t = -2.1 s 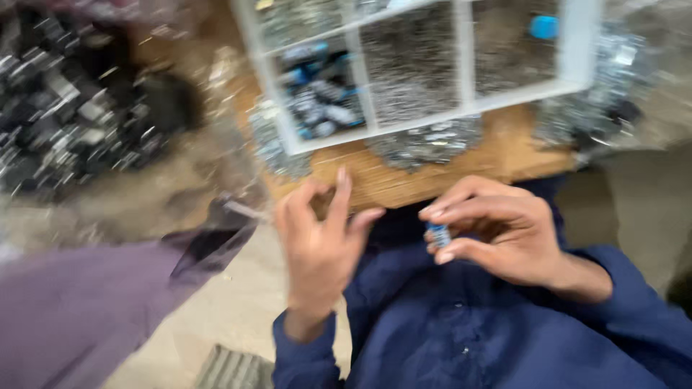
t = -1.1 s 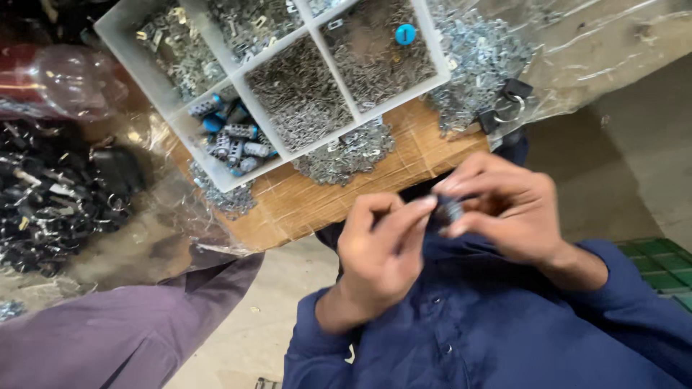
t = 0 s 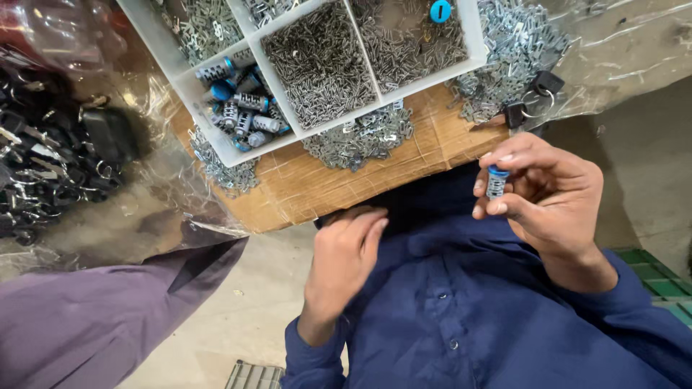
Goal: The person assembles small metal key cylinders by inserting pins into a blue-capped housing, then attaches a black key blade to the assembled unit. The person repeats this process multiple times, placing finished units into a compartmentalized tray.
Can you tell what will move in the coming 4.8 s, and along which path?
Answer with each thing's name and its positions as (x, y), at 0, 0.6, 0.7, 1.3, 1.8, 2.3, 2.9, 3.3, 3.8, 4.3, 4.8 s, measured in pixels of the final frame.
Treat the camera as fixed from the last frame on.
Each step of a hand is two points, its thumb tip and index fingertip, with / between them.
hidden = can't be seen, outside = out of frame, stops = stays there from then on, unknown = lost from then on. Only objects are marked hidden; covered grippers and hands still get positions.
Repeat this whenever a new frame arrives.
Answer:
blue-capped lock cylinder: (496, 183) (455, 199) (443, 196) (432, 196) (432, 201) (394, 226) (385, 213) (408, 194) (399, 176) (409, 187) (465, 215)
left hand: (380, 219)/(385, 210) (382, 176)/(376, 166) (389, 191)/(383, 182) (390, 232)/(387, 231) (413, 227)/(409, 228) (385, 234)/(368, 226) (374, 230)/(362, 195) (325, 177)/(271, 147) (306, 189)/(301, 190) (380, 212)/(372, 212) (466, 231)/(468, 219)
right hand: (489, 197)/(501, 166) (454, 212)/(451, 181) (446, 210)/(440, 180) (438, 212)/(428, 183) (436, 215)/(428, 187) (415, 233)/(393, 204) (409, 226)/(389, 198) (413, 210)/(398, 178) (406, 195)/(397, 158) (417, 197)/(407, 168) (467, 234)/(457, 199)

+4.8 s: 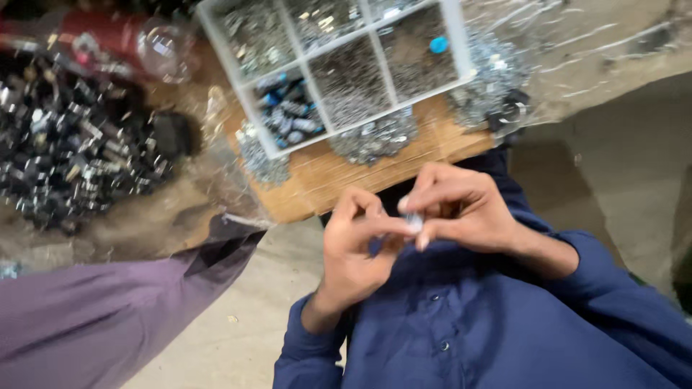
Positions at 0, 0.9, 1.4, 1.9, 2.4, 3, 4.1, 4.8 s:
blue-capped lock cylinder: (414, 221) (388, 178) (408, 184) hidden hidden hidden hidden hidden
black-headed keys on a ring: (508, 112) (347, 208) (357, 231) (436, 232) hidden hidden hidden hidden
blue-capped lock cylinder: hidden hidden hidden hidden hidden (393, 37) (366, 73) (375, 62)
left hand: (413, 233)/(411, 220) (344, 178)/(325, 169) (366, 200)/(345, 183) (435, 244)/(456, 208) (197, 55)/(173, 47) (348, 94)/(336, 83) (350, 60)/(343, 55) (347, 65)/(339, 53)
right hand: (419, 240)/(409, 209) (393, 178)/(382, 168) (415, 184)/(403, 175) (454, 191)/(447, 182) (394, 117)/(383, 89) (406, 39)/(391, 15) (372, 84)/(370, 54) (382, 78)/(377, 38)

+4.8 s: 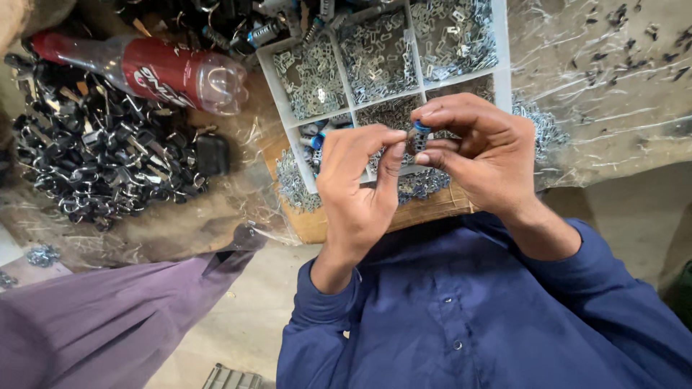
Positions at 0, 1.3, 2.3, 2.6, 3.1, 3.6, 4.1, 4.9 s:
blue-capped lock cylinder: (421, 137) (408, 148) (433, 127) (428, 131) (424, 130) (424, 141) (430, 122) (419, 129)
left hand: (398, 147)/(393, 138) (394, 157)/(380, 158) (402, 138)/(391, 136) (419, 142)/(410, 136) (408, 140)/(403, 132) (414, 151)/(411, 141) (400, 136)/(394, 125) (406, 140)/(402, 133)
right hand: (424, 149)/(426, 119) (414, 156)/(413, 130) (435, 146)/(437, 110) (427, 143)/(435, 119) (427, 142)/(433, 115) (420, 155)/(427, 136) (430, 138)/(436, 107) (422, 136)/(430, 114)

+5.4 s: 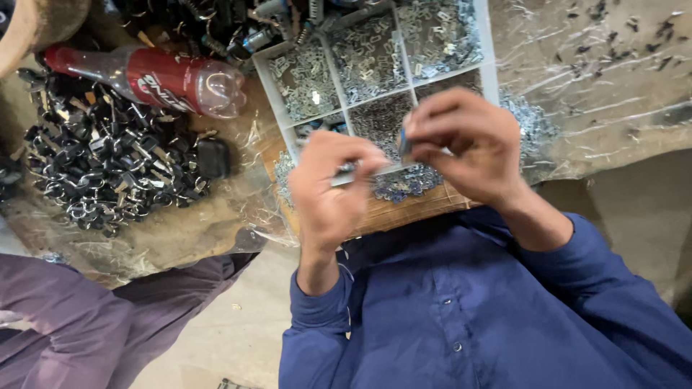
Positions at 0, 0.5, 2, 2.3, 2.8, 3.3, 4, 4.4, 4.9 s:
blue-capped lock cylinder: (405, 142) (408, 115) (566, 253) (622, 238) (587, 147) (606, 125) (491, 237) (476, 251) (511, 244)
black-headed keys on a ring: hidden hidden hidden (518, 277) (544, 191) (538, 176) stops
left hand: (387, 153)/(379, 153) (390, 131)/(387, 123) unknown
right hand: (410, 145)/(413, 130) (413, 129)/(422, 103) (558, 264)/(582, 245) (602, 244)/(633, 230) (559, 152)/(606, 139) (581, 141)/(627, 113) (491, 249)/(499, 225) (477, 261)/(478, 241) (505, 256)/(513, 228)

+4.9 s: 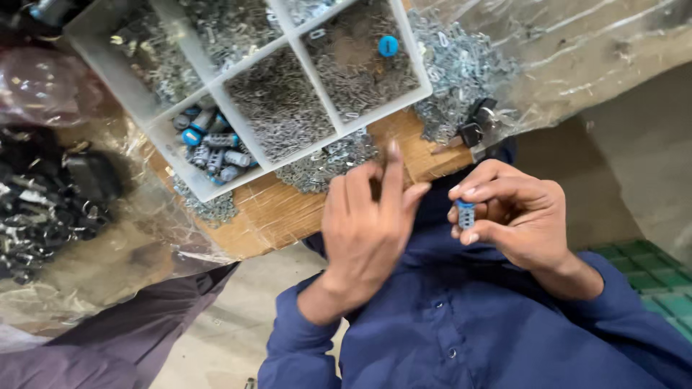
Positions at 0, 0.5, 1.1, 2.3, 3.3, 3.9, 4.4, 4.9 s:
blue-capped lock cylinder: (466, 214) (417, 215) (359, 255) (362, 240) (369, 240) (371, 237) (376, 233) (384, 243)
left hand: (413, 183)/(390, 149) (399, 226)/(392, 221) (345, 260)/(331, 244) (288, 247)/(274, 243) (291, 239)/(255, 228) (296, 242)/(284, 234) (360, 246)/(351, 241) (304, 229)/(253, 212)
right hand: (463, 230)/(465, 195) (422, 231)/(418, 199) (384, 265)/(365, 243) (370, 250)/(353, 228) (378, 251)/(360, 228) (379, 247)/(365, 223) (383, 246)/(373, 219) (391, 257)/(377, 233)

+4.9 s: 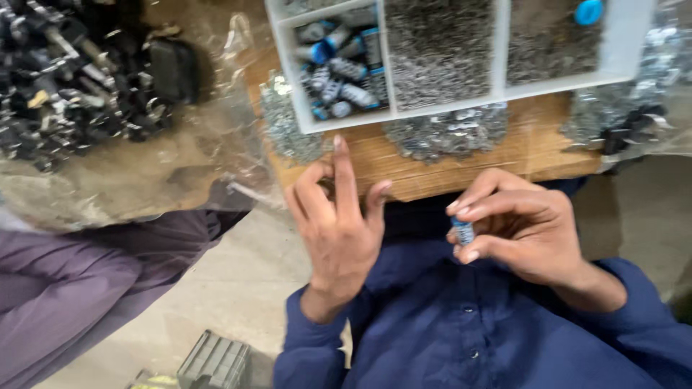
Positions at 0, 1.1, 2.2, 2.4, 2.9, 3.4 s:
blue-capped lock cylinder: (463, 230) (456, 229) (469, 217) (474, 227) (634, 204) outside
black-headed keys on a ring: (629, 130) (629, 130) (629, 130) (629, 130) (629, 130) (657, 172)
left hand: (377, 190)/(337, 155) (457, 231)/(454, 227) (446, 239)/(470, 234) (473, 235)/(482, 231) (582, 193)/(605, 169) (617, 180)/(636, 154)
right hand: (464, 247)/(460, 217) (462, 243)/(463, 215) (472, 238)/(472, 204) (477, 247)/(480, 212) (633, 217)/(636, 194) outside

